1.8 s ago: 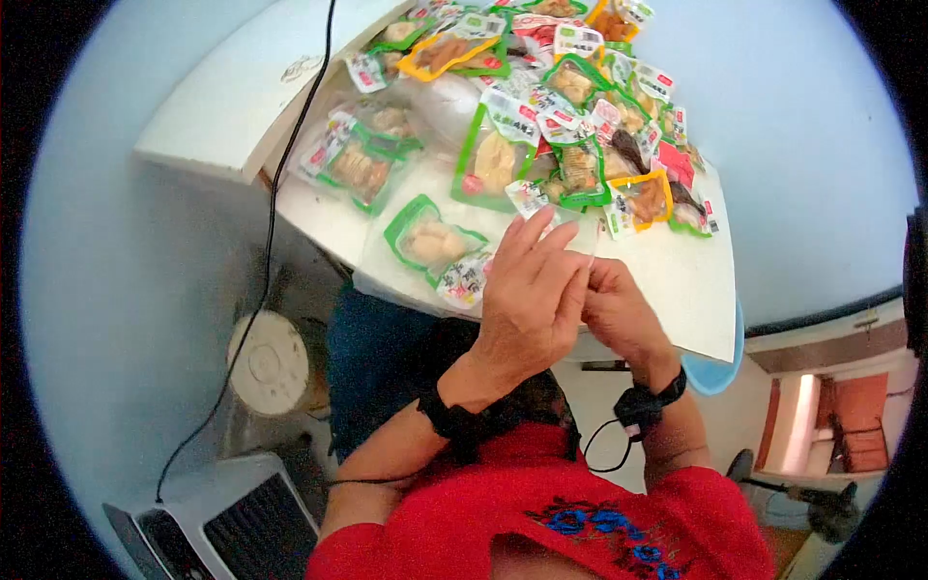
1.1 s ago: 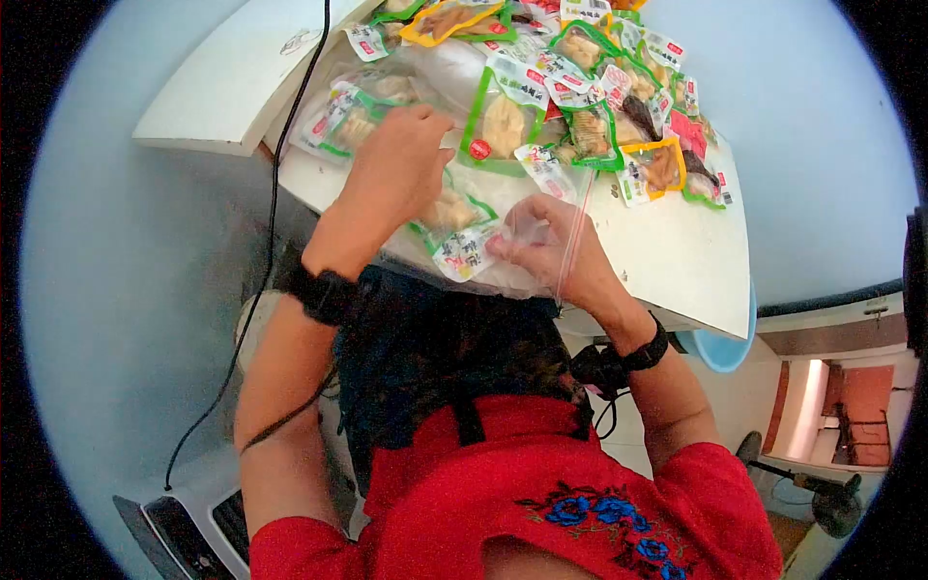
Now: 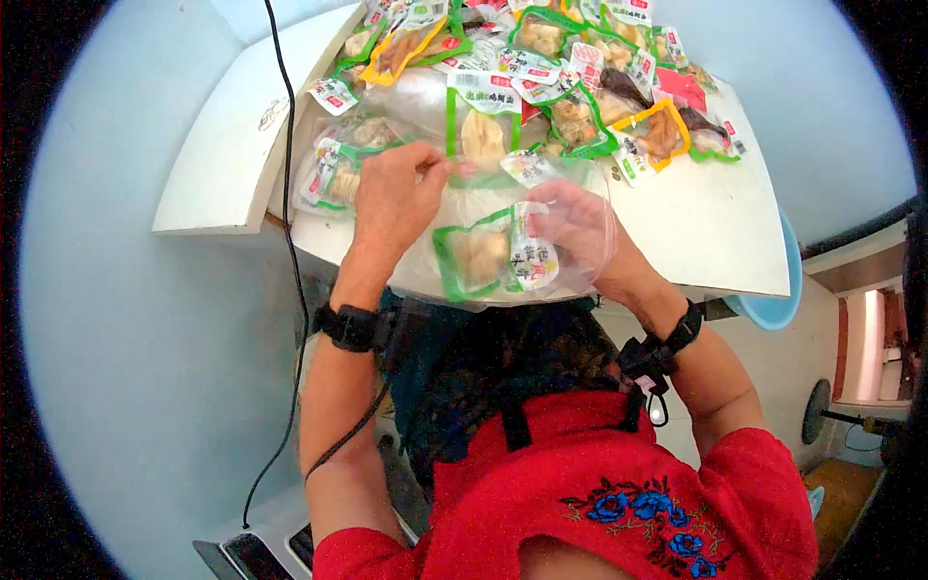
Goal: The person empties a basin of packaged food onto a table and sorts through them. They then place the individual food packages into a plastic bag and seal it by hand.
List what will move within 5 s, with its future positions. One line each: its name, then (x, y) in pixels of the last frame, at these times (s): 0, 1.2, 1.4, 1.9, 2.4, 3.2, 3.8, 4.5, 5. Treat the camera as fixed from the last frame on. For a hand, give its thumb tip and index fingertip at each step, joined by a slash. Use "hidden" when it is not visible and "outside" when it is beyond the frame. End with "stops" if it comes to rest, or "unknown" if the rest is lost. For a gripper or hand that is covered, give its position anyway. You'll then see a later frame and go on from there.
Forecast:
small green snack packet: (496, 251) (443, 259) (443, 259) (443, 259) (443, 259) (443, 259) hidden hidden hidden
large green mushroom packet: (483, 128) (483, 128) (483, 128) (480, 132) (682, 137) (571, 235) (468, 250) (451, 262) (451, 262)
left hand: (446, 164)/(439, 166) (525, 216)/(506, 196) (621, 294)/(595, 258) (588, 280)/(581, 269) (587, 270)/(580, 250) (599, 265)/(597, 233) (589, 265)/(590, 238) stops
right hand: (534, 220)/(522, 205) (615, 239)/(603, 235) (620, 144)/(619, 137) (490, 107)/(479, 69) (727, 143)/(713, 117) (626, 255)/(605, 219) (542, 242)/(538, 249) (565, 251)/(549, 247) (690, 129)/(693, 116)

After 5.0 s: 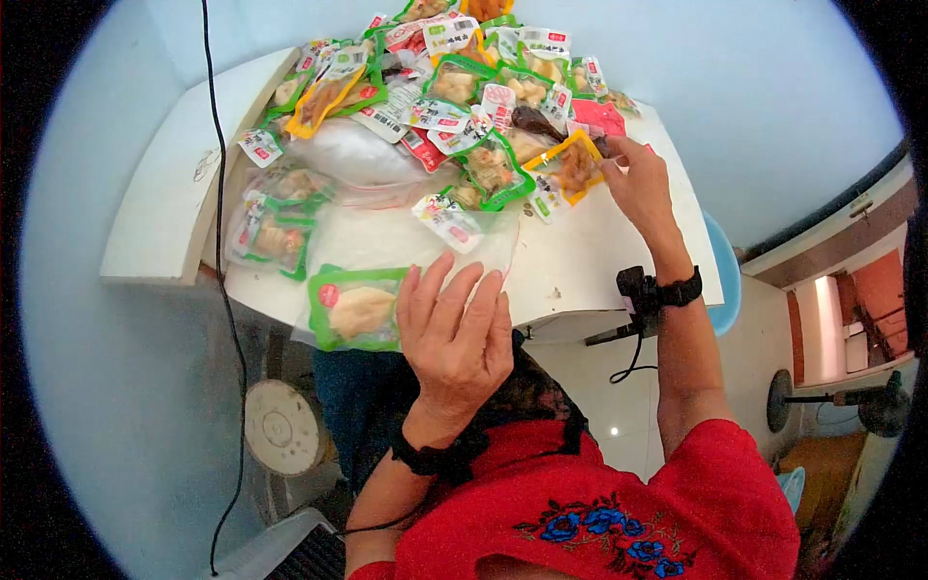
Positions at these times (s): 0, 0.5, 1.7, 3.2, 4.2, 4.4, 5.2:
small green snack packet: (484, 159) (484, 159) (480, 157) (552, 233) (527, 264) (491, 247) (409, 234)
right hand: (602, 158)/(606, 144) (560, 176)/(572, 140) (523, 195)/(501, 157) (567, 262)/(596, 241) (570, 244)/(550, 235) (545, 237)/(521, 229) (455, 217)/(441, 223)

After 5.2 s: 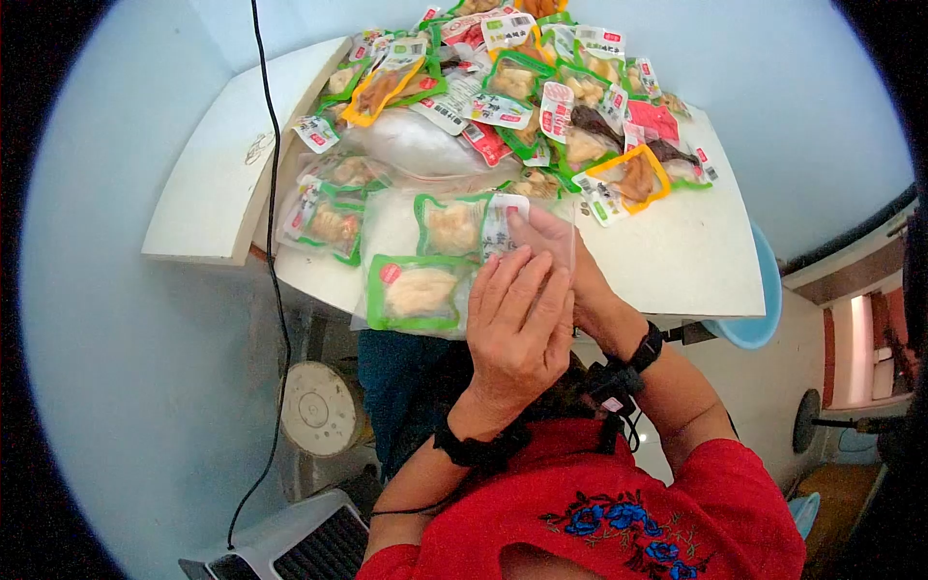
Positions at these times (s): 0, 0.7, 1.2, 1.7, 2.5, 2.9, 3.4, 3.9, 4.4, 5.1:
clear zip bag: (464, 261) (469, 265) (467, 268) (461, 270) (463, 271) (470, 270) (464, 270) (456, 272) (445, 267) (433, 280)
small green snack packet: (471, 226) (445, 236) (453, 236) stops
small green snack packet: (528, 186) (528, 186) (528, 186) (512, 197) (621, 189) (632, 285) (575, 282) (463, 244) (438, 237) (434, 241)
left hand: (562, 296)/(564, 272) (560, 297)/(561, 274) (550, 296)/(553, 278) (540, 307)/(543, 292) (544, 307)/(548, 292) (545, 303)/(553, 289) (554, 301)/(557, 283) (557, 303)/(558, 284) (542, 294)/(541, 276) (555, 313)/(548, 280)
right hand: (517, 212)/(502, 217) (491, 252)/(490, 253) (563, 273)/(543, 267) (542, 222)/(527, 185) (640, 190)/(635, 175) (664, 275)/(655, 254) (608, 302)/(596, 263) (542, 248)/(508, 237) (513, 245)/(492, 239) (531, 295)/(524, 261)

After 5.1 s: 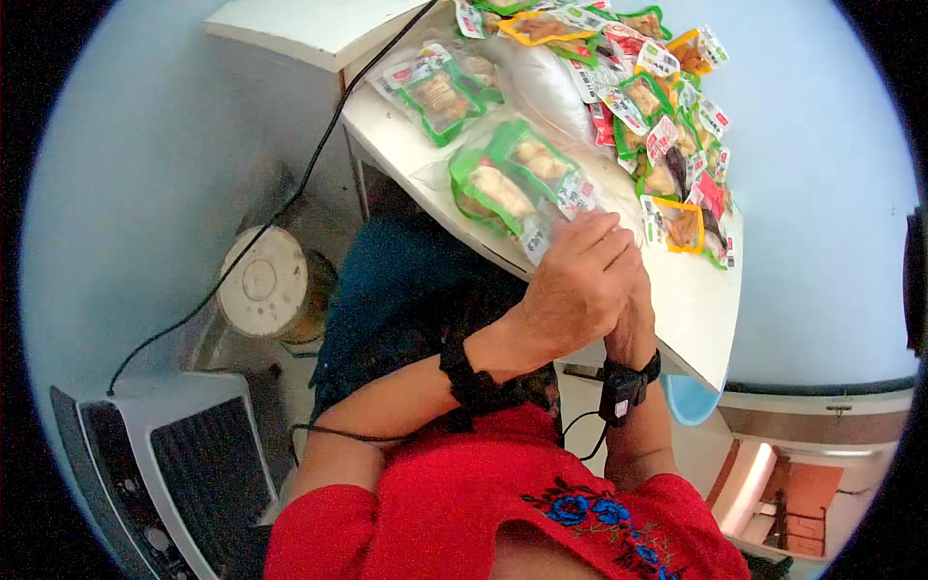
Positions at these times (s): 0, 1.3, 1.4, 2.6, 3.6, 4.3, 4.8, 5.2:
clear zip bag: (534, 196) (569, 194) (571, 194) (572, 201) (573, 197) (581, 203) (589, 201) (599, 231)
large green mushroom packet: (500, 196) (500, 196) (500, 196) (500, 196) (500, 196) (500, 196) (500, 196) (535, 206)
small green snack packet: (544, 167) (686, 263) (705, 267) (697, 202) stops
yellow snack packet: (674, 225) (674, 225) (674, 225) (672, 276) (662, 275) (611, 208) (562, 173) (599, 192)
left hand: (624, 280)/(637, 249) (628, 240)/(636, 231) (630, 241)/(638, 232) (626, 251)/(631, 242) (635, 255)/(644, 246) (646, 266)/(654, 252) (646, 274)/(656, 262) (602, 339)/(621, 275)
right hand: (583, 263)/(589, 232) (715, 287)/(709, 264) (733, 287)/(727, 265) (683, 249)/(701, 229) (675, 298)/(680, 273) (646, 245)/(630, 226) (589, 204)/(574, 206) (625, 242)/(609, 230)

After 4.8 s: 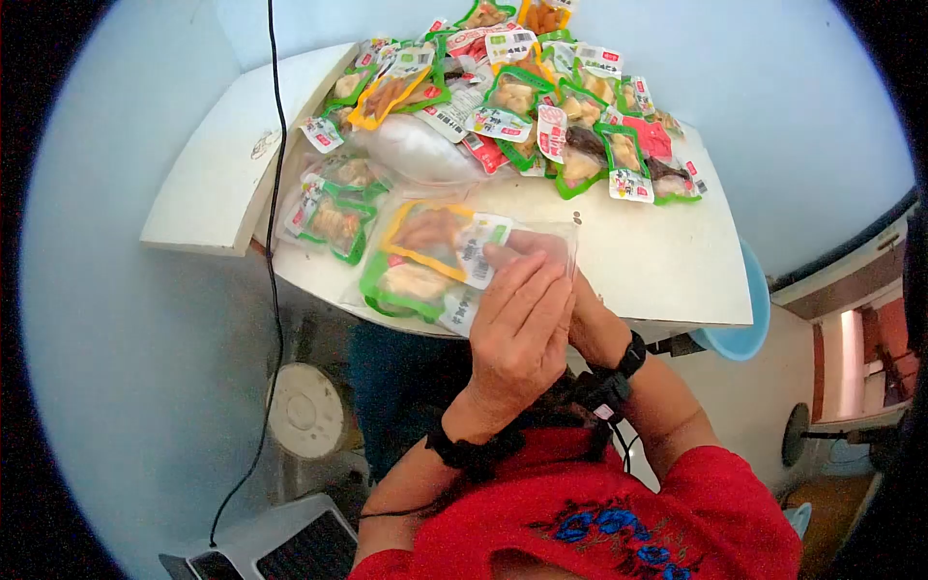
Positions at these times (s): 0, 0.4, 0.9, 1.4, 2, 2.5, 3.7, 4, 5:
clear zip bag: (467, 264) (502, 276) (519, 283) (525, 292) (526, 255) (467, 230) (504, 204) (511, 223) (470, 279)
small green snack packet: hidden hidden hidden hidden hidden (433, 304) (448, 273) (467, 288) hidden
large green mushroom packet: (419, 286) (438, 284) (463, 288) (471, 296) hidden hidden hidden hidden hidden
yellow snack packet: (447, 239) (484, 240) (503, 248) (505, 255) (512, 258) (520, 261) (515, 242) (522, 251) hidden
left hand: (563, 296)/(566, 280) (554, 374)/(537, 312) (564, 343)/(571, 313) (564, 371)/(572, 347) (507, 287)/(503, 256) (312, 178)/(335, 170) (449, 144)/(444, 129) (467, 163)/(451, 159) (451, 231)/(449, 241)
right hand: (490, 250)/(481, 257) (539, 269)/(525, 261) (567, 290)/(551, 259) (645, 277)/(632, 241) (612, 209)/(613, 199) (585, 104)/(577, 133) (583, 122)/(578, 123) (576, 141)/(580, 154) (539, 315)/(511, 256)

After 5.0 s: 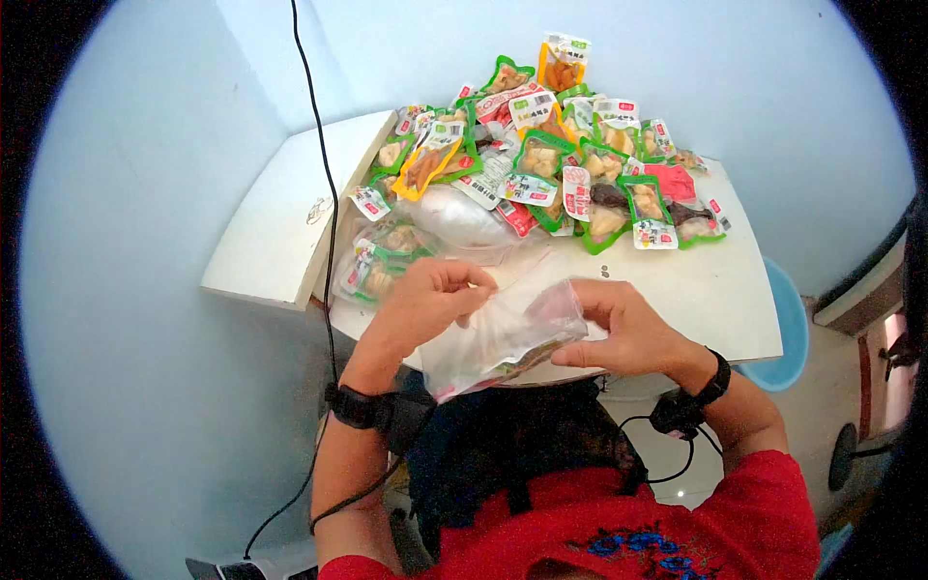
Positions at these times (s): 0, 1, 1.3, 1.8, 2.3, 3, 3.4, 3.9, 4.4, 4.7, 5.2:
clear zip bag: (500, 336) (506, 290) (497, 277) (522, 273) (521, 283) (390, 264) (383, 260) (375, 258) (380, 261) (405, 299) (626, 259)
small green snack packet: hidden hidden (463, 294) (486, 298) (495, 312) (389, 295) hidden hidden hidden hidden (620, 297)
small green snack packet: hidden hidden (530, 266) (547, 257) (544, 250) (392, 235) (389, 234) (386, 236) (382, 238) (408, 271) (648, 215)
clear bag filled with green packets: (371, 265) (371, 265) (371, 265) (371, 265) (371, 265) hidden hidden (394, 288) (398, 300) (409, 324) (563, 217)
left hand: (484, 295)/(483, 303) (481, 341)/(473, 280) (482, 312)/(477, 285) (477, 296)/(479, 273) (474, 298)/(492, 283) (351, 264)/(342, 242) (363, 252)/(356, 235) (349, 250)/(355, 238) (356, 270)/(350, 250) (411, 318)/(386, 287) (569, 297)/(539, 229)
right hand: (557, 367)/(534, 317) (531, 276)/(521, 265) (533, 300)/(519, 271) (569, 292)/(543, 257) (569, 281)/(555, 257) (401, 229)/(387, 227) (426, 254)/(429, 263) (378, 235)/(378, 244) (368, 268)/(371, 256) (421, 305)/(411, 284) (665, 268)/(643, 241)

